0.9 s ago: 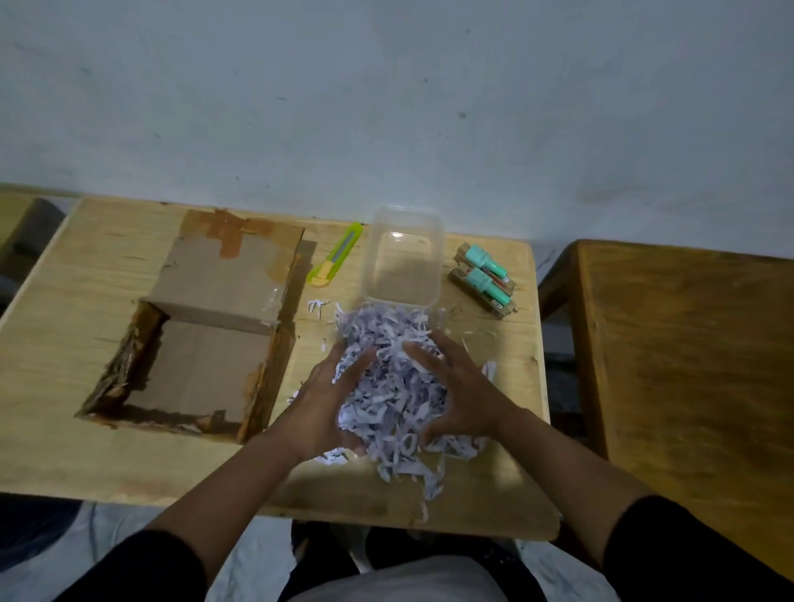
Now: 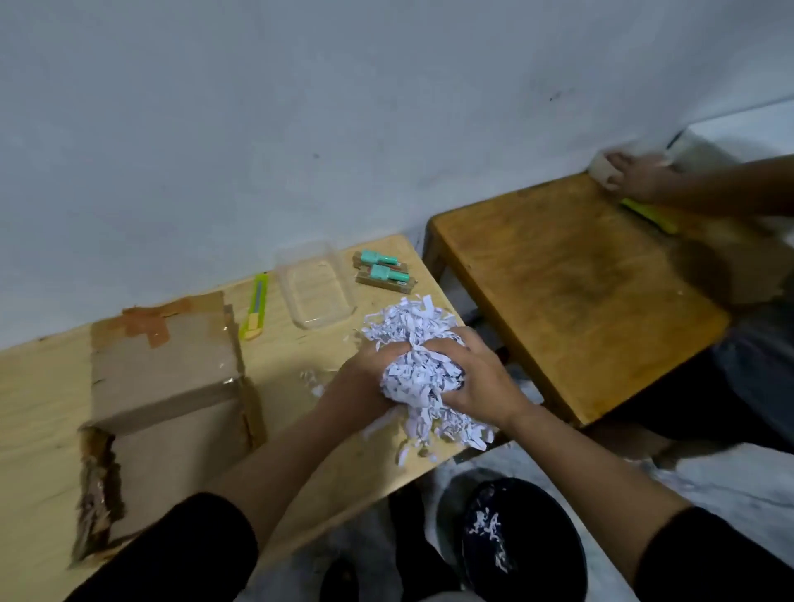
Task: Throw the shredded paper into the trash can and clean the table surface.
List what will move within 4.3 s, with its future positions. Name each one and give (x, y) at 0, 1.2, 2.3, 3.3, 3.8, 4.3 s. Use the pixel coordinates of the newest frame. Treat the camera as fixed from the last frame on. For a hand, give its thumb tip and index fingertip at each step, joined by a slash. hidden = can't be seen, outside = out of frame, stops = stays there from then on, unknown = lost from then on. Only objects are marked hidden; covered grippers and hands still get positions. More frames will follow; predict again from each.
pile of shredded white paper: (419, 370) (537, 567) (502, 551) stops
small bunch of white paper scraps: (313, 382) (313, 382) (313, 382) (340, 362) (314, 371) (395, 405)
left hand: (407, 378)/(414, 355) (636, 561)/(619, 514) (383, 416)/(362, 411) (329, 387)/(303, 364) (313, 405)/(287, 380) (356, 427)/(338, 397)
right hand: (440, 391)/(424, 342) (655, 571)/(662, 531) (471, 399)/(480, 370) (337, 382)/(336, 333) (322, 375)/(318, 361) (396, 407)/(394, 405)

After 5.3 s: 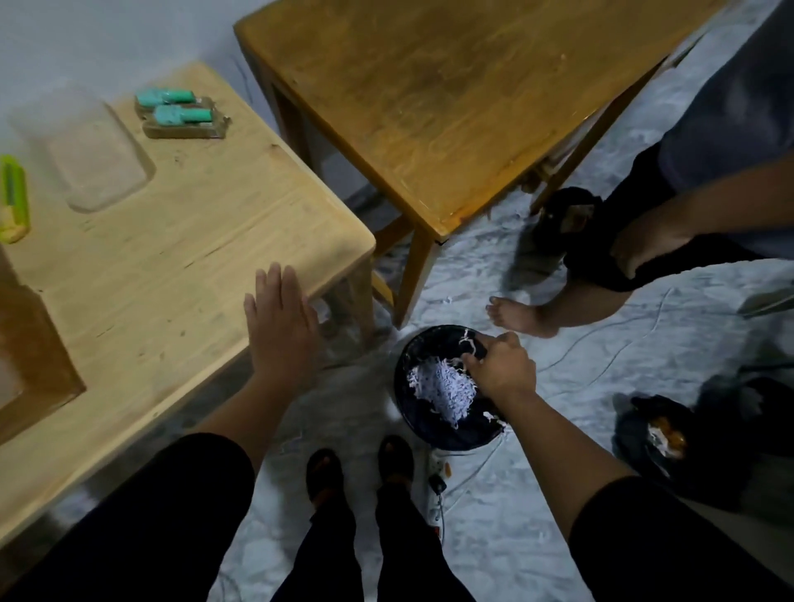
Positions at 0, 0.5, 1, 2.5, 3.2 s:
open worn cardboard box: (25, 354) (25, 354) (25, 354) outside (457, 248)
left hand: (308, 304)/(289, 276) (357, 319)/(354, 311) (108, 268)/(83, 247) outside (385, 383)/(350, 258)
right hand: (468, 350)/(482, 339) (446, 293)/(456, 276) (205, 215)/(208, 137) outside (435, 394)/(526, 327)

